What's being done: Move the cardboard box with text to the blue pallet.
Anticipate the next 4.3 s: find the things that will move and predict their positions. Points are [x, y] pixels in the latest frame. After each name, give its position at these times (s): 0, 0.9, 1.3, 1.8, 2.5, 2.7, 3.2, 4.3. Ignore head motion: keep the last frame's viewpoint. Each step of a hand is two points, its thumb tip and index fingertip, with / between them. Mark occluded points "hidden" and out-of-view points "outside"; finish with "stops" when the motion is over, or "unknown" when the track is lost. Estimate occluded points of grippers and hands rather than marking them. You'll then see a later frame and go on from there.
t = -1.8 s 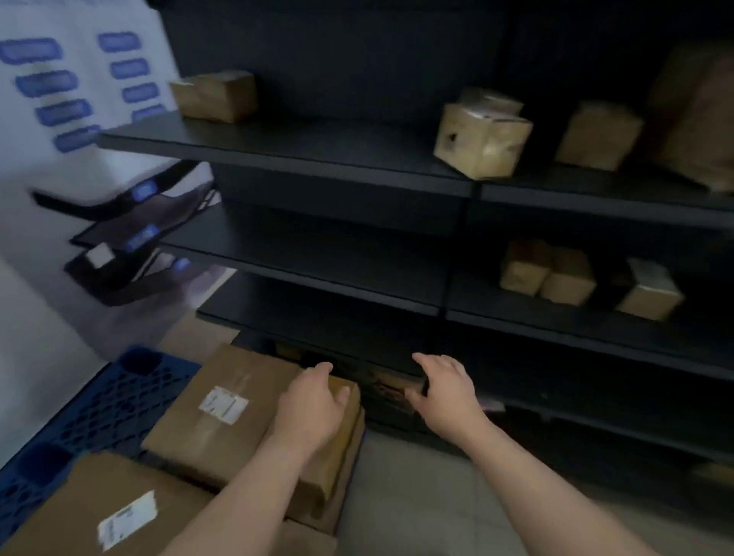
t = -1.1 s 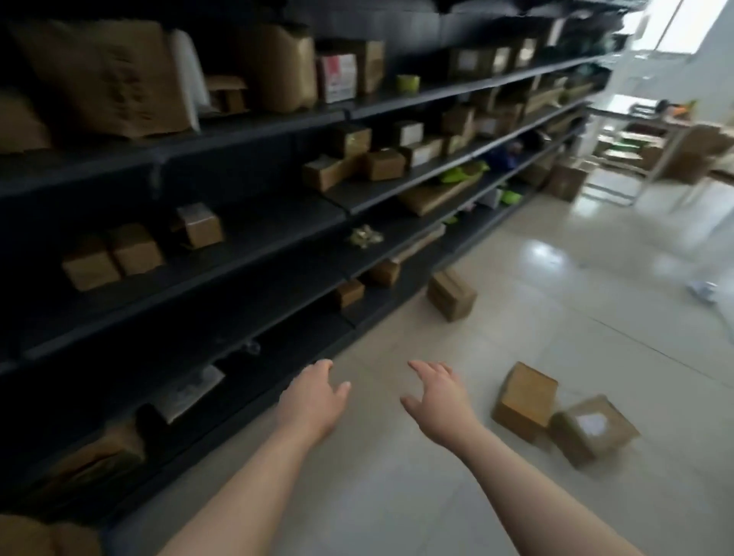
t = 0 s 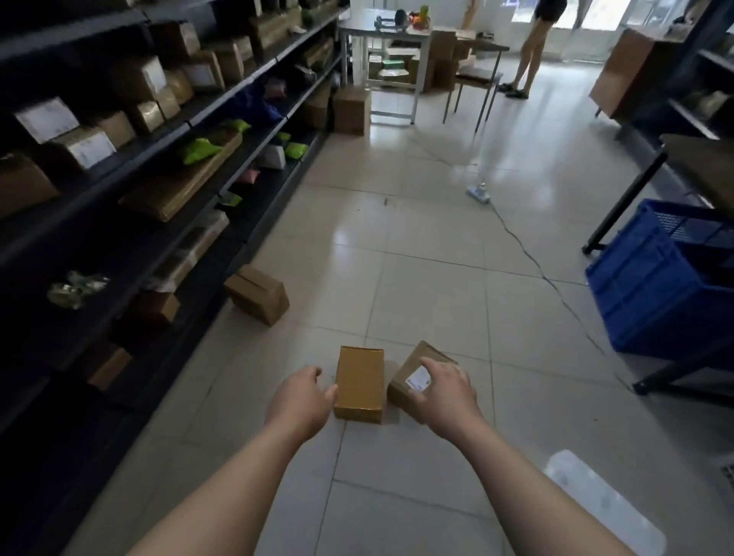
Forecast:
cardboard box with printed text: [257, 295] [257, 295] [257, 295] [257, 295] [257, 297] [258, 295] [254, 278] [118, 293]
left hand: [335, 382]/[318, 366] [234, 240]/[220, 245] [212, 217]/[204, 221] [235, 243]/[228, 245] [248, 269]/[242, 272] [246, 265]/[238, 272] [227, 257]/[220, 273] [66, 297]/[52, 311]
right hand: [412, 385]/[423, 356] [294, 237]/[301, 228] [259, 227]/[270, 224] [270, 252]/[280, 254] [276, 280]/[277, 288] [276, 276]/[280, 283] [269, 254]/[277, 255] [138, 255]/[153, 246]

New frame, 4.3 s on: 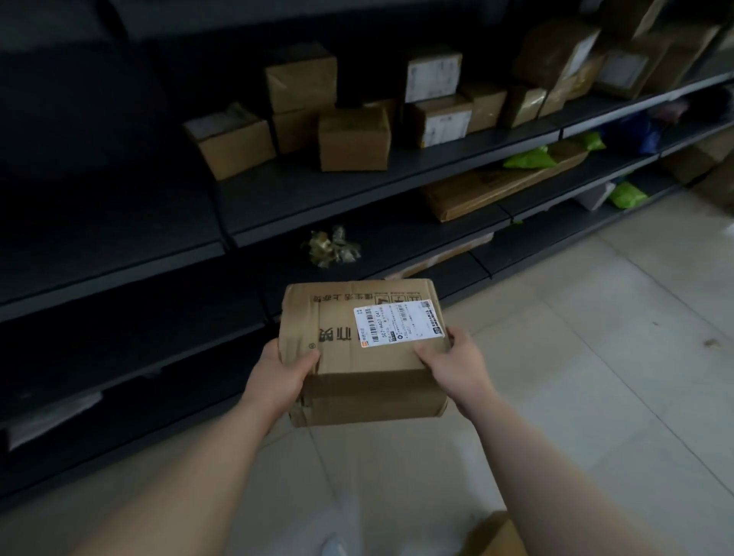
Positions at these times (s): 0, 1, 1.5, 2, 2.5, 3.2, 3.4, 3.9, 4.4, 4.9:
cardboard box with printed text: [362, 350] outside hidden hidden hidden hidden hidden hidden outside outside
right hand: [418, 341]/[439, 327] outside unknown

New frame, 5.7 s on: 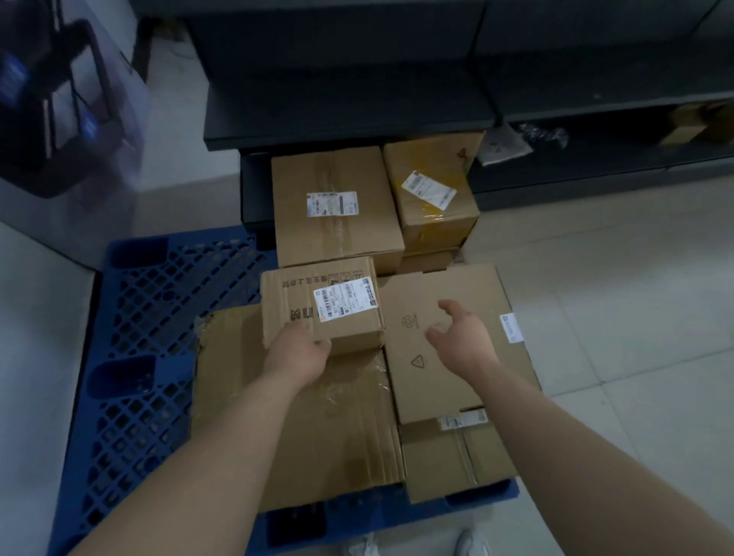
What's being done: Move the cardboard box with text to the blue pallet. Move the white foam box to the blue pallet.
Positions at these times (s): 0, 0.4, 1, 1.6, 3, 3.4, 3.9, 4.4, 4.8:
left hand: [326, 336]/[314, 324] [486, 354]/[450, 314] outside outside outside outside outside outside outside
right hand: [431, 326]/[442, 297] [634, 384]/[643, 337] outside outside outside outside outside outside outside

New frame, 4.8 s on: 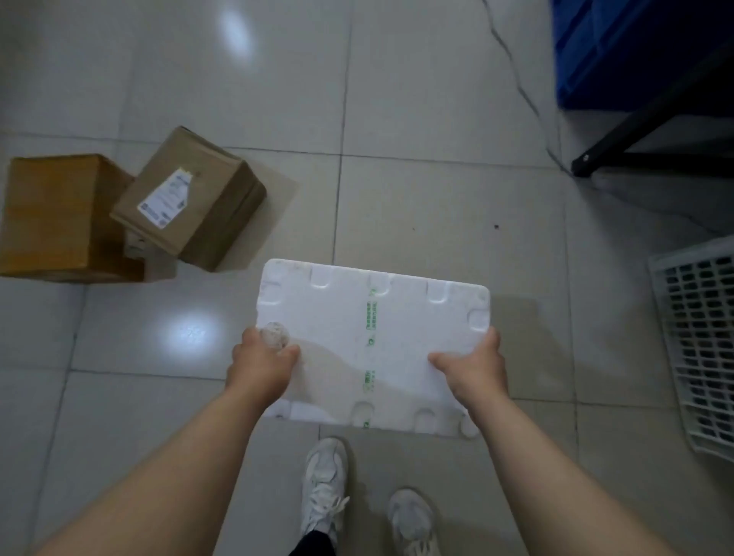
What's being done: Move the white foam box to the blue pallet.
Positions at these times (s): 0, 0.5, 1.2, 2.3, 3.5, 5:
white foam box: [373, 347] [176, 504] hidden hidden outside hidden
left hand: [293, 343]/[259, 333] outside unknown
right hand: [431, 355]/[479, 332] [235, 460]/[292, 355] unknown

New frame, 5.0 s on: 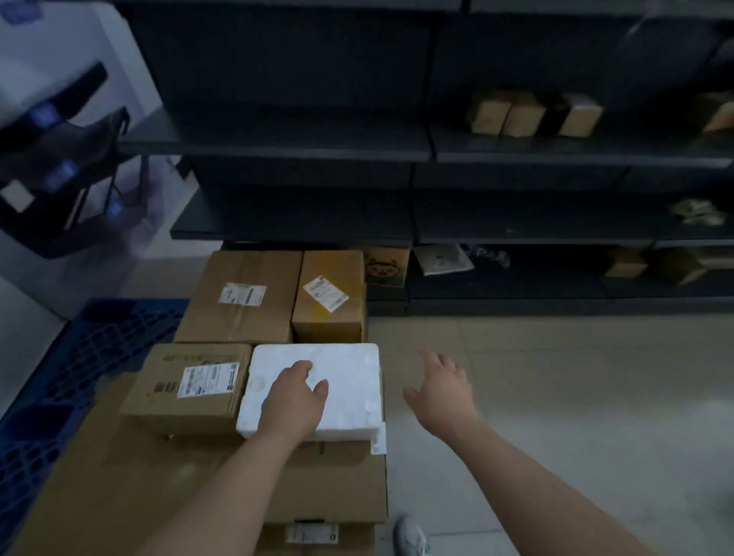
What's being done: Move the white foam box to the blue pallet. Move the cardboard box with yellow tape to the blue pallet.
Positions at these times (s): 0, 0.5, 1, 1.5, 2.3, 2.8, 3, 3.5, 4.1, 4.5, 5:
left hand: [325, 376]/[310, 358] [706, 445]/[660, 387] outside outside outside outside outside outside outside outside outside
right hand: [408, 382]/[422, 351] outside outside outside outside outside outside outside outside outside outside

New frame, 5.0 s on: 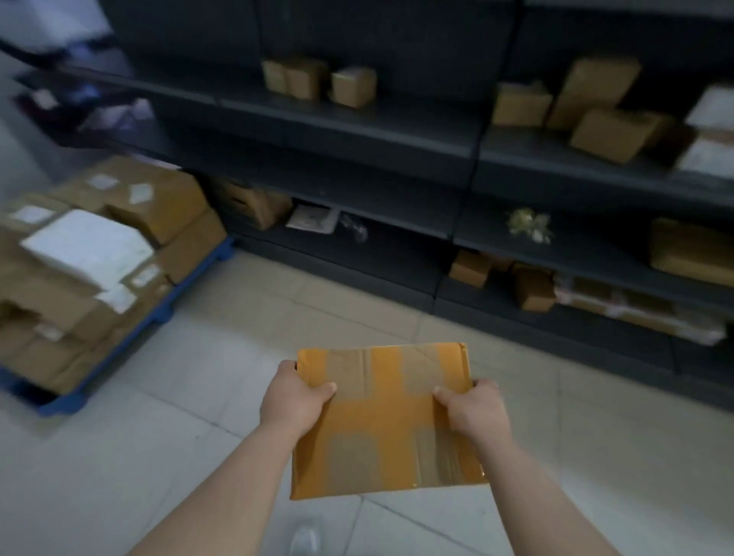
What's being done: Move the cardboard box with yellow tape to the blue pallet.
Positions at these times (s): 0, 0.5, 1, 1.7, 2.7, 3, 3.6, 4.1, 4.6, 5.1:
cardboard box with yellow tape: [385, 420] [9, 398] outside outside outside outside outside outside outside outside
left hand: [336, 376]/[310, 368] outside outside outside outside outside outside outside outside outside
right hand: [435, 384]/[470, 385] [78, 335]/[140, 319] outside outside outside outside outside outside/[5, 257] outside outside

